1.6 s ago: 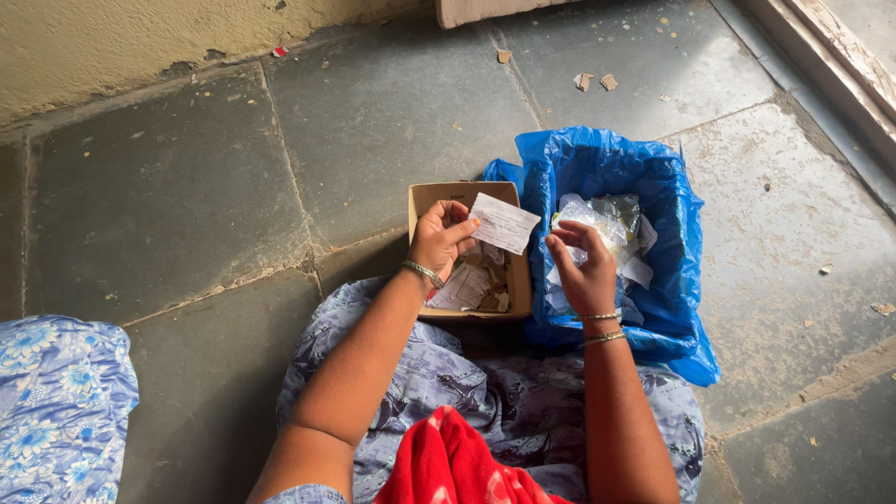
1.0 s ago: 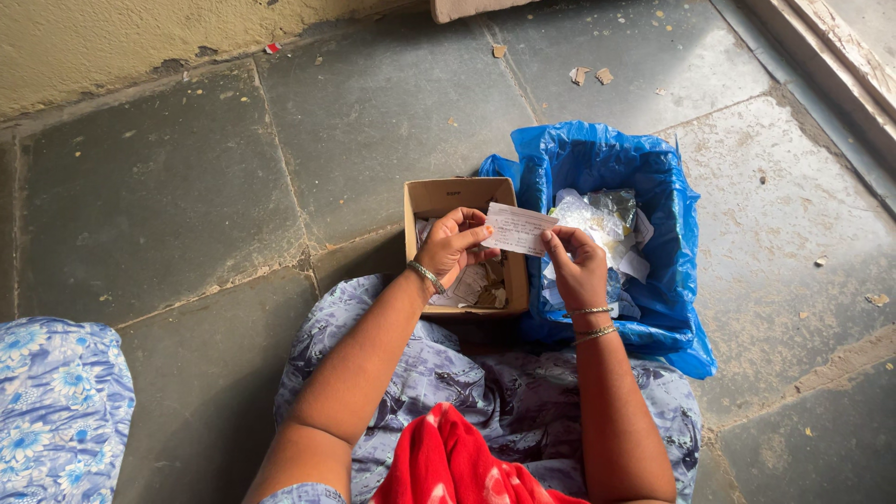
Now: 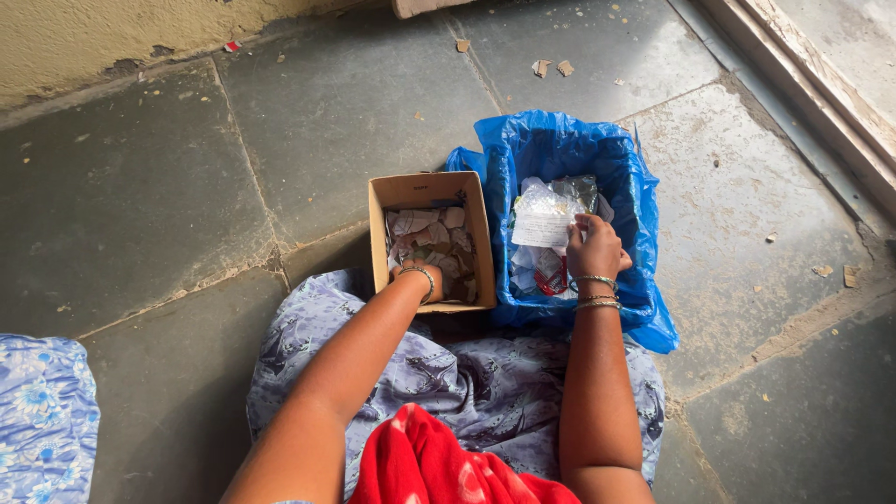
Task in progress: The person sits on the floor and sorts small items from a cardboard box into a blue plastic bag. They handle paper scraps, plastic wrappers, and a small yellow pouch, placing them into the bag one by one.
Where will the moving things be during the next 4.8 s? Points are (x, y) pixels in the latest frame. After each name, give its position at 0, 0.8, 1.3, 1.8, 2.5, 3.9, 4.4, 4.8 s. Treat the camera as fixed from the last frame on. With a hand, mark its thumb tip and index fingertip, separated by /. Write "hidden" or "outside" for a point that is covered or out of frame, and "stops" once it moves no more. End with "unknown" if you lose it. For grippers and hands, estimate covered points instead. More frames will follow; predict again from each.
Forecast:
long lined paper strip: hidden hidden (453, 231) (460, 205) (485, 227) (485, 244) (463, 255) (427, 230)
torn half of lined paper strip: hidden hidden hidden hidden hidden hidden (512, 231) (548, 197)
left hand: (431, 298)/(430, 280) (442, 259)/(437, 253) (439, 227)/(436, 223) (438, 208)/(439, 202) (453, 230)/(461, 222) (474, 242)/(475, 237) (467, 231)/(471, 230) (422, 190)/(432, 188)
right hand: (571, 227)/(577, 220) (573, 223)/(575, 216) (574, 224)/(577, 217) (538, 226)/(564, 194) (523, 223)/(522, 222) (533, 224)/(526, 226) (539, 221)/(532, 224) (589, 209)/(635, 195)

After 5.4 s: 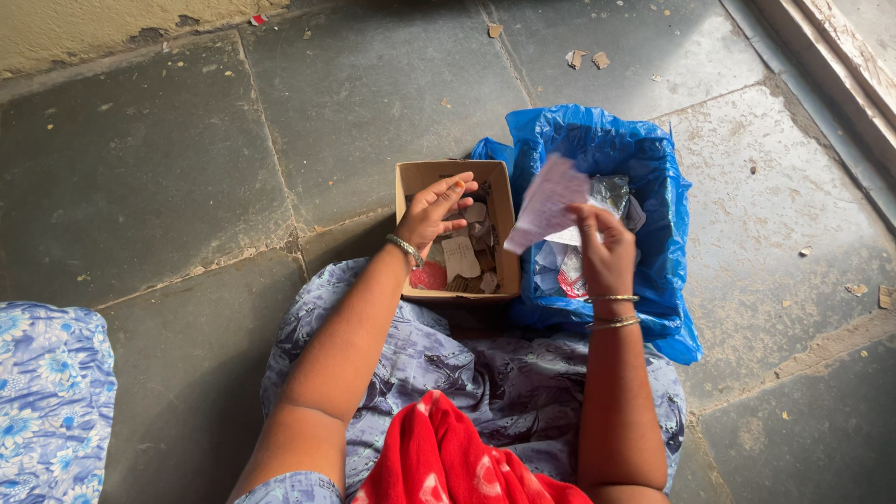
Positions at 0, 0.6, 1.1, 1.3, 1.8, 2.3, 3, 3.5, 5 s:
long lined paper strip: (547, 203) (617, 258) stops
small torn white paper piece: hidden hidden hidden hidden hidden hidden (489, 219) (555, 205) (570, 229)
left hand: (458, 189)/(469, 181) (453, 287)/(449, 270) (460, 285)/(454, 273) (461, 289)/(454, 276) (456, 290)/(455, 276) (470, 248)/(465, 244) (476, 209)/(478, 201) (479, 210)/(482, 206) (461, 289)/(463, 282)
right hand: (582, 208)/(570, 206) (535, 264)/(544, 262) (541, 244)/(552, 247) (539, 245)/(550, 245) (537, 245)/(547, 241) (537, 245)/(546, 241) (515, 244)/(511, 238) (572, 224)/(573, 219) (580, 226)/(583, 221)

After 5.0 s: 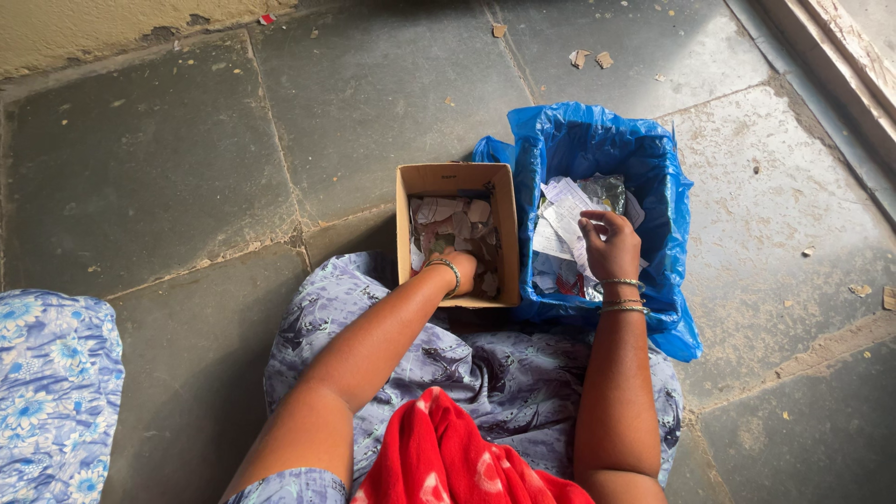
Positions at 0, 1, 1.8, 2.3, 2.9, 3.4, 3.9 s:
tiny lined paper scrap: hidden (485, 231) (497, 224) (529, 225) (567, 227) stops
left hand: (462, 283)/(464, 276) (484, 227)/(483, 218) (496, 224)/(498, 216) (485, 230)/(484, 220) (465, 281)/(468, 266) (459, 290)/(458, 290) (459, 284)/(463, 276)
right hand: (581, 220)/(585, 215) (583, 216)/(585, 211) (508, 246)/(512, 230) (574, 217)/(583, 205) (593, 208)/(607, 199) (586, 210)/(598, 201) (583, 211)/(595, 203)

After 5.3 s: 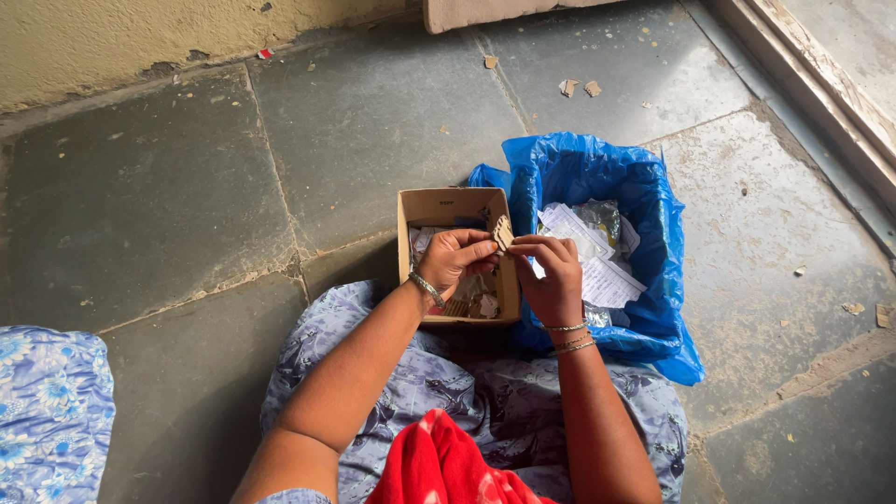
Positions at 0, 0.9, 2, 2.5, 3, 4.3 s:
brown cardboard scrap: (503, 234) (503, 250) (510, 250) (503, 244) (591, 244) (604, 242)
red patterned wrapper piece: hidden hidden hidden (433, 302) (433, 302) (512, 243)
left hand: (487, 245)/(495, 240) (494, 258)/(499, 254) (498, 261)/(501, 257) (484, 248)/(490, 243) (473, 262)/(466, 240) (488, 244)/(486, 226)
right hand: (517, 257)/(513, 249) (513, 259)/(512, 249) (523, 250)/(523, 253) (587, 230)/(598, 218) (592, 231)/(611, 222) (525, 249)/(532, 233)

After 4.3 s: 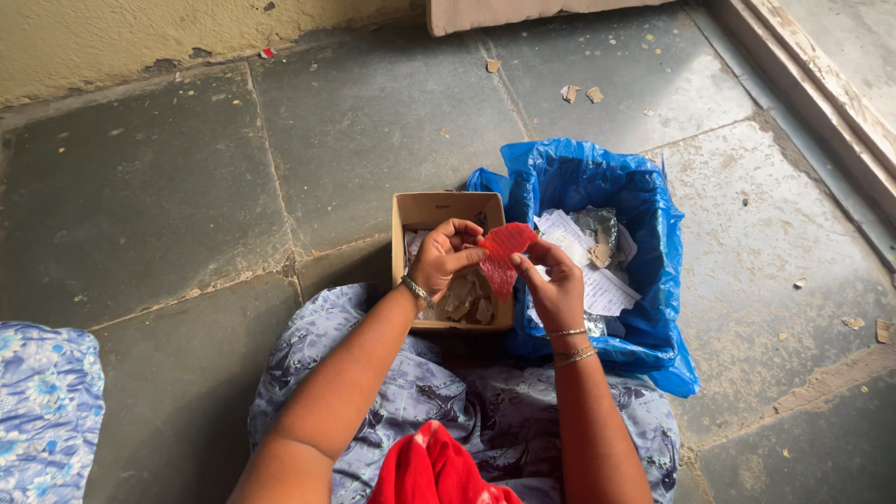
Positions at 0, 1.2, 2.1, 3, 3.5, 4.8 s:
red patterned wrapper piece: (504, 253) (490, 285) (475, 267) (585, 252) stops
tiny white paper scrap: hidden hidden hidden hidden (461, 263) (500, 262)
left hand: (480, 253)/(479, 234) (489, 257)/(492, 258) (476, 242)/(482, 241) (437, 304)/(440, 286) (462, 269)/(460, 260) (491, 258)/(487, 242)
right hand: (517, 259)/(525, 243) (492, 275)/(496, 272) (490, 277)/(492, 275) (568, 246)/(590, 236) (554, 248)/(568, 239) (504, 271)/(510, 271)

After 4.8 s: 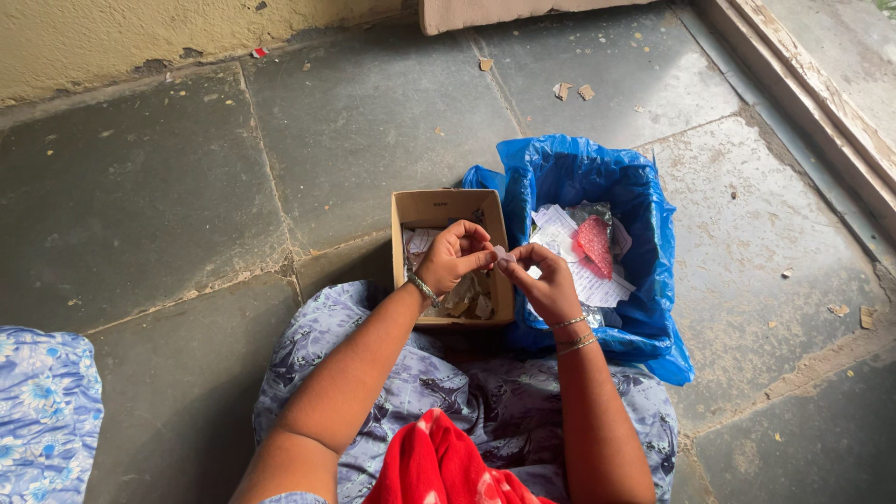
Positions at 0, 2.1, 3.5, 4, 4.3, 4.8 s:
tiny white paper scrap: (501, 255) hidden hidden (578, 241) (578, 241) hidden
pinkish triangular paper scrap: hidden hidden (469, 275) (488, 259) (501, 260) (564, 237)
lined white paper scrap: hidden hidden (470, 256) (466, 239) (472, 247) (475, 254)
left hand: (490, 252)/(486, 236) outside (458, 272)/(469, 243) (475, 260)/(468, 237) (477, 255)/(476, 240) (475, 250)/(478, 251)
right hand: (504, 265)/(509, 264) (563, 230)/(567, 234) (553, 236)/(558, 236) (510, 259)/(521, 243) (510, 261)/(520, 243) (548, 238)/(559, 228)

